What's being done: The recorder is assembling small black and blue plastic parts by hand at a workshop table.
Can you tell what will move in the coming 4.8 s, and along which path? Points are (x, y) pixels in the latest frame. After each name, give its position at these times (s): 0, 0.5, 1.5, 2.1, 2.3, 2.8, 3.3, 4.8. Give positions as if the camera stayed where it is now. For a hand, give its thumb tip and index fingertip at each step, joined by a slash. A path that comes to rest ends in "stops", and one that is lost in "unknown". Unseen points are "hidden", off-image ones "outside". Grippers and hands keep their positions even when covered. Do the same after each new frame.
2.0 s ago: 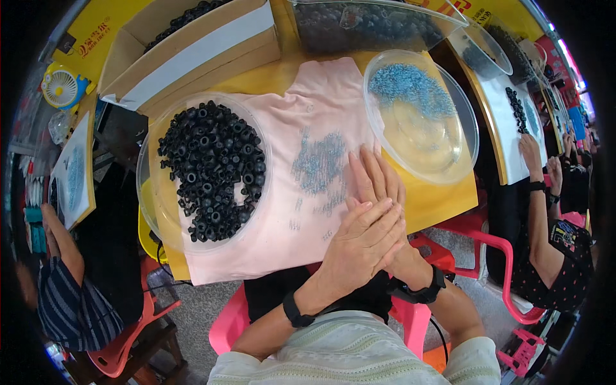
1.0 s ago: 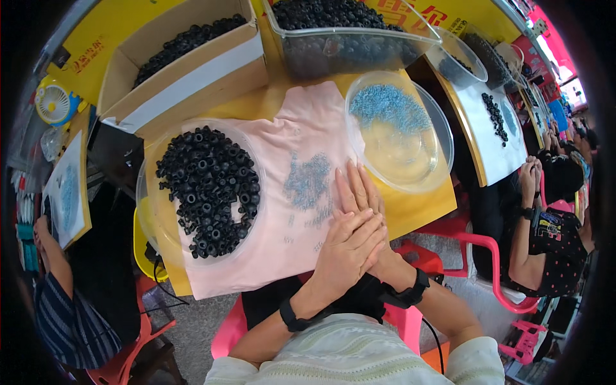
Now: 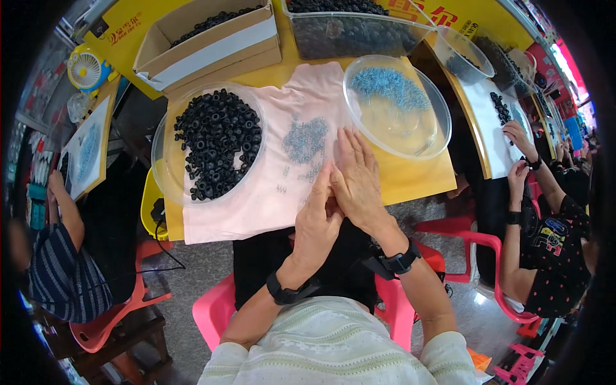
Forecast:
black plastic cap: hidden (305, 193) (301, 198) (313, 199) (317, 200) (321, 198) (329, 203) (322, 208)
left hand: (341, 207)/(325, 162) (299, 198)/(300, 185) (297, 207)/(298, 190) (299, 208)/(312, 199) (307, 202)/(315, 191) (313, 202)/(317, 192) (324, 207)/(324, 199) (315, 212)/(324, 204)
right hand: (329, 168)/(345, 132) (349, 178)/(339, 169) (307, 201)/(321, 196) (312, 209)/(325, 204) (319, 197)/(331, 194) (354, 183)/(357, 183) (328, 208)/(332, 180) (339, 206)/(342, 205)

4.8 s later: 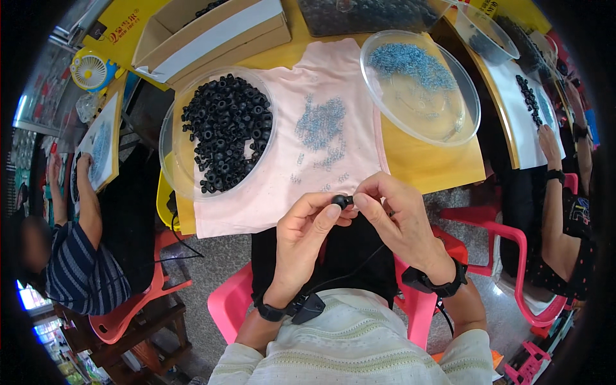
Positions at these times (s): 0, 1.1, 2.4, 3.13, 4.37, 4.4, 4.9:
black plastic cap: (340, 201) (344, 193) hidden hidden hidden hidden (352, 180)
left hand: (332, 206)/(342, 197) (338, 197)/(344, 192) (371, 198)/(374, 174) (400, 225)/(410, 197) (361, 200)/(357, 151) (360, 199)/(355, 149) (352, 193)/(341, 155)
right hand: (358, 199)/(362, 197) (354, 195)/(361, 191) (359, 164)/(363, 126) (361, 168)/(365, 131) (359, 156)/(372, 119) (357, 156)/(371, 119) (378, 149)/(365, 134)

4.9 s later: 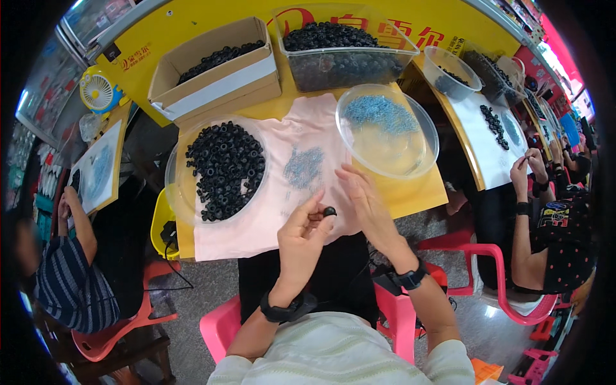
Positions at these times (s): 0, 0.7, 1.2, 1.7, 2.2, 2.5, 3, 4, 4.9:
black plastic cap: (329, 212) (322, 220) (350, 86) hidden hidden hidden hidden hidden hidden
black plastic cap: hidden hidden hidden hidden (246, 176) (268, 208) (294, 242) (270, 233) (272, 233)
left hand: (330, 222)/(320, 192) (313, 224)/(314, 218) (245, 208)/(247, 201) (250, 187)/(252, 172) (247, 183)/(244, 171) (265, 216)/(265, 198) (288, 249)/(291, 231) (266, 239)/(270, 226) (267, 237)/(271, 227)
right hand: (349, 185)/(340, 174) (327, 232)/(328, 213) (345, 104)/(348, 79) (346, 91)/(350, 89) (340, 219)/(332, 208) (336, 219)/(331, 210) (323, 228)/(317, 218) (285, 244)/(268, 225) (266, 183)/(267, 175)

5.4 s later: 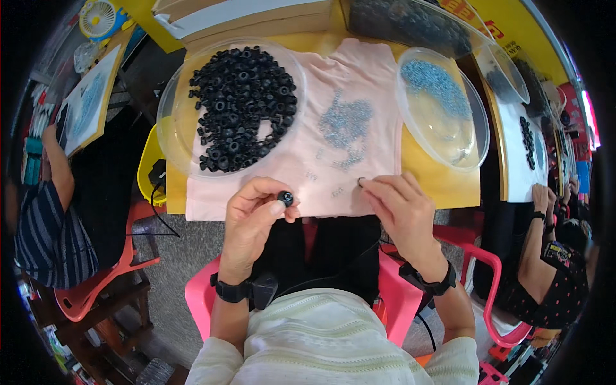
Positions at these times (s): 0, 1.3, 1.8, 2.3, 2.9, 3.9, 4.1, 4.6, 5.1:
black plastic cap: (285, 198) (342, 222) (341, 220) (346, 219) (351, 214) (365, 210) (364, 213) (363, 221) (355, 222)
small black plastic plunger: (361, 182) (359, 217) (354, 215) (361, 214) (361, 209) hidden hidden hidden hidden
left hand: (278, 201)/(285, 192) (336, 231)/(338, 211) (338, 232)/(339, 210) (342, 233)/(343, 213) (343, 221)/(345, 207) (350, 212)/(359, 201) (354, 209)/(360, 199) (351, 214)/(357, 206) (343, 220)/(357, 216)
right hand: (374, 195)/(372, 181) (365, 225)/(368, 210) (360, 224)/(365, 208) (367, 223)/(375, 209) (367, 217)/(374, 209) (370, 224)/(380, 201) (366, 227)/(381, 205) (350, 227)/(368, 195) (345, 234)/(371, 218)

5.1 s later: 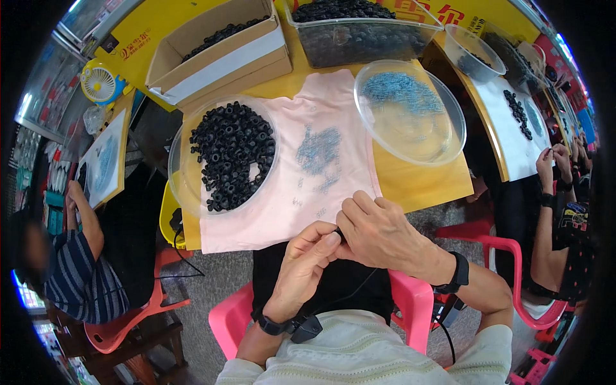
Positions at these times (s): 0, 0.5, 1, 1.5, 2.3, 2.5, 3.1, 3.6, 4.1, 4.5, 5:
black plastic cap: (340, 235) (335, 249) (386, 12) hidden hidden hidden hidden hidden hidden hidden hidden
black plastic cap: hidden hidden hidden hidden (255, 202) (267, 214) (280, 224) (294, 222) (308, 228) (310, 229) (279, 229)
tiny metal spring: hidden hidden hidden hidden hidden hidden (330, 216) (323, 220) (316, 225) (311, 228) (280, 229)
left hand: (327, 234)/(341, 229) (325, 252)/(337, 249) (204, 196)/(209, 193) (231, 180)/(226, 165) (261, 215)/(249, 192) (275, 229)/(264, 203) (279, 234)/(278, 214) (294, 230)/(291, 205) (307, 238)/(305, 213) (308, 239)/(307, 219) (273, 232)/(280, 222)
right hand: (335, 247)/(354, 229) (329, 259)/(344, 243) (367, 17)/(391, 28) (363, 22)/(362, 19) (340, 225)/(332, 213) (338, 223)/(332, 211) (340, 224)/(336, 211) (319, 253)/(310, 239) (326, 230)/(321, 218) (322, 233)/(316, 220) (290, 219)/(278, 202)

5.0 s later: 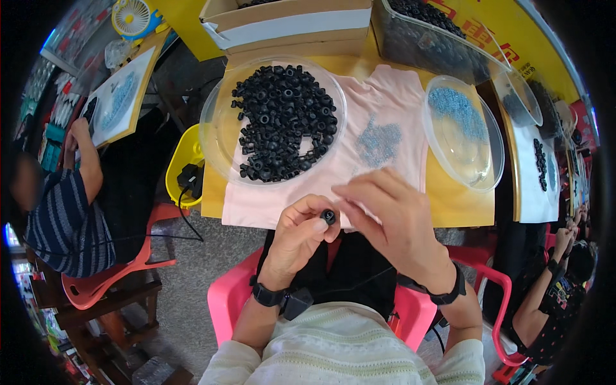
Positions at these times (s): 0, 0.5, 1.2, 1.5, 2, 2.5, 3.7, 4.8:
black plastic cap: (327, 217) (336, 227) (335, 221) (331, 216) (326, 211) (320, 212) (417, 254) (410, 255)
small black plastic plunger: hidden hidden (321, 137) (377, 202) (375, 207) (385, 207) (440, 247) hidden
tiny metal spring: (328, 217) (337, 227) (337, 221) (332, 216) (327, 211) hidden hidden hidden
left hand: (321, 219)/(330, 208) (330, 235)/(337, 220) (331, 226)/(336, 215) (326, 219)/(333, 213) (320, 216)/(329, 207) (315, 215)/(322, 202) (410, 267)/(415, 242) (396, 260)/(404, 247)
right hand: (349, 209)/(344, 189) (302, 145)/(297, 140) (332, 143)/(332, 134) (385, 213)/(385, 205) (384, 208)/(387, 202) (386, 211)/(388, 204) (442, 254)/(445, 238) (408, 265)/(428, 242)

